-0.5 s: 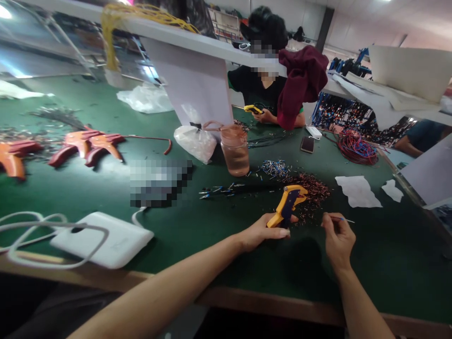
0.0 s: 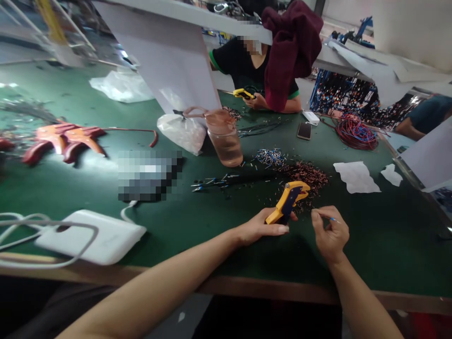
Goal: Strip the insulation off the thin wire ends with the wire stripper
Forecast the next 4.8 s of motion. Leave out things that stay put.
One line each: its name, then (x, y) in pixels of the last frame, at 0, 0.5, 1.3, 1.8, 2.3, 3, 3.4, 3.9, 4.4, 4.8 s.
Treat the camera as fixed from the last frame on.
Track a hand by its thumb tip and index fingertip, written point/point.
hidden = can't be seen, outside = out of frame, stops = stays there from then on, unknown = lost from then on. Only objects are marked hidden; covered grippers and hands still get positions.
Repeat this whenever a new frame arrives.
yellow and navy wire stripper: (287, 202) (287, 202) (288, 202) (288, 206) (289, 209) (291, 209) (282, 198) (279, 194) (278, 192) (283, 196)
short thin black wire: (326, 217) (317, 228) (316, 231) (334, 204) (327, 204) (326, 205) (330, 203) (312, 211) (312, 215) (323, 214)
left hand: (288, 231)/(295, 222) (289, 230)/(291, 223) (291, 230)/(278, 234) (281, 238)/(295, 229) (283, 242)/(296, 233) (293, 236)/(278, 237) (284, 228)/(291, 223) (281, 225)/(293, 211) (281, 220)/(292, 208) (284, 227)/(296, 214)
right hand: (313, 213)/(309, 215) (303, 218)/(299, 222) (302, 221)/(299, 226) (330, 203)/(325, 208) (320, 204)/(318, 207) (320, 205)/(318, 210) (323, 201)/(322, 208) (304, 209)/(303, 216) (303, 212)/(300, 217) (312, 210)/(308, 215)

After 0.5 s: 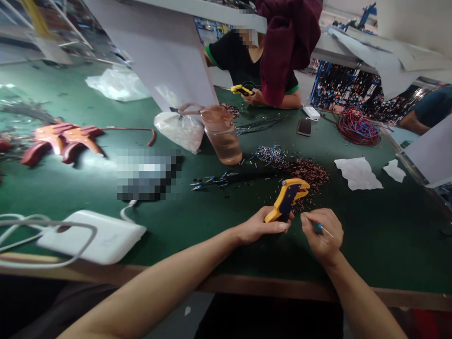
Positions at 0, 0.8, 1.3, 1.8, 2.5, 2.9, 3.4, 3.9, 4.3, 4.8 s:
yellow and navy wire stripper: (287, 200) (288, 200) (288, 204) (289, 207) (291, 207) (282, 196) (279, 192) (278, 190) (283, 194) (290, 204)
short thin black wire: (317, 226) (317, 229) (335, 201) (328, 201) (327, 203) (331, 200) (313, 209) (312, 213) (323, 212) (318, 218)
left hand: (289, 229)/(292, 221) (291, 228)/(278, 232) (281, 237)/(296, 227) (283, 241)/(296, 231) (293, 235)/(278, 235) (283, 227)/(291, 221) (281, 224)/(293, 209) (281, 218)/(292, 205) (284, 226)/(296, 212) (289, 237)/(299, 224)
right hand: (304, 216)/(299, 220) (302, 219)/(299, 224) (331, 200)/(326, 205) (321, 201)/(318, 205) (321, 203)/(319, 208) (324, 198)/(323, 205) (305, 207)/(303, 214) (303, 210)/(301, 215) (312, 208)/(309, 213) (305, 213)/(302, 217)

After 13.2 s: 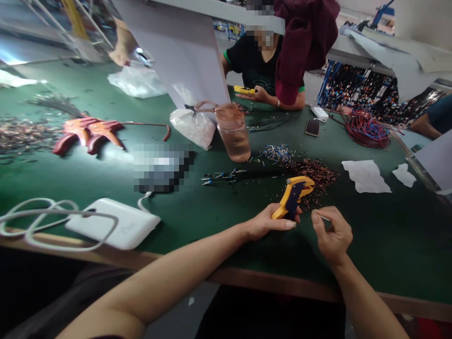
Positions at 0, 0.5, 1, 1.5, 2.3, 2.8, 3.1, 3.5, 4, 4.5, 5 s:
yellow and navy wire stripper: (292, 197) (293, 199) (289, 194) (295, 206) (295, 203) (290, 197) (292, 198) (293, 201) (291, 198) (291, 199) (288, 194)
short thin black wire: (322, 216) (322, 219) (336, 206) (330, 201) (325, 201) (328, 209) (327, 212) (324, 214) (325, 211) (326, 207) (321, 203)
left hand: (294, 227)/(299, 215) (297, 228)/(295, 222) (288, 225)/(299, 215) (289, 240)/(302, 228) (296, 231)/(291, 229) (293, 227)/(298, 213) (294, 230)/(299, 214) (296, 232)/(296, 221) (295, 226)/(285, 226) (289, 230)/(299, 219) (288, 225)/(297, 211)
right hand: (314, 215)/(311, 216) (313, 215)/(310, 218) (333, 204)/(328, 210) (331, 200)/(328, 206) (325, 200)/(324, 207) (320, 206)/(318, 213) (318, 209)/(316, 214) (316, 210)/(315, 216) (319, 208)/(318, 218) (324, 205)/(321, 216) (315, 201)/(313, 209)

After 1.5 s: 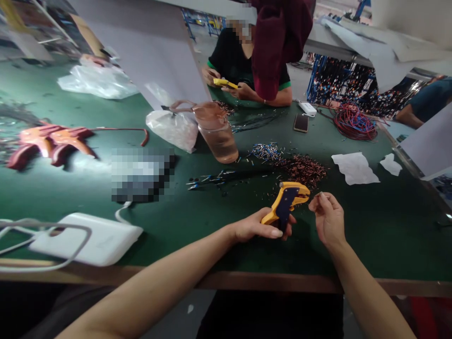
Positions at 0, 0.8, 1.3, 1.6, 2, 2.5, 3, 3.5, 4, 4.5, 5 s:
yellow and navy wire stripper: (285, 203) (285, 201) (279, 194) (281, 195) (283, 199) (281, 196) (281, 197) (277, 192) (279, 192) (271, 183) (277, 189)
short thin black wire: (319, 195) (314, 196) (318, 204) (316, 207) (314, 208) (315, 206) (316, 202) (311, 198) (299, 203) (304, 197) (311, 191)
left hand: (279, 237)/(293, 224) (286, 228)/(282, 227) (284, 225)/(289, 210) (285, 227)/(290, 211) (287, 230)/(288, 218) (286, 223)/(276, 224) (279, 228)/(290, 215) (278, 223)/(288, 208) (282, 224)/(287, 213) (279, 207)/(277, 208) (273, 218)/(288, 210)
right hand: (320, 194)/(318, 200) (315, 194)/(315, 202) (309, 201)/(308, 208) (308, 204)/(306, 210) (306, 205)/(305, 212) (309, 204)/(308, 213) (313, 200)/(312, 210) (305, 196)/(303, 204) (293, 201)/(293, 208) (297, 197)/(299, 203) (314, 189)/(311, 191)

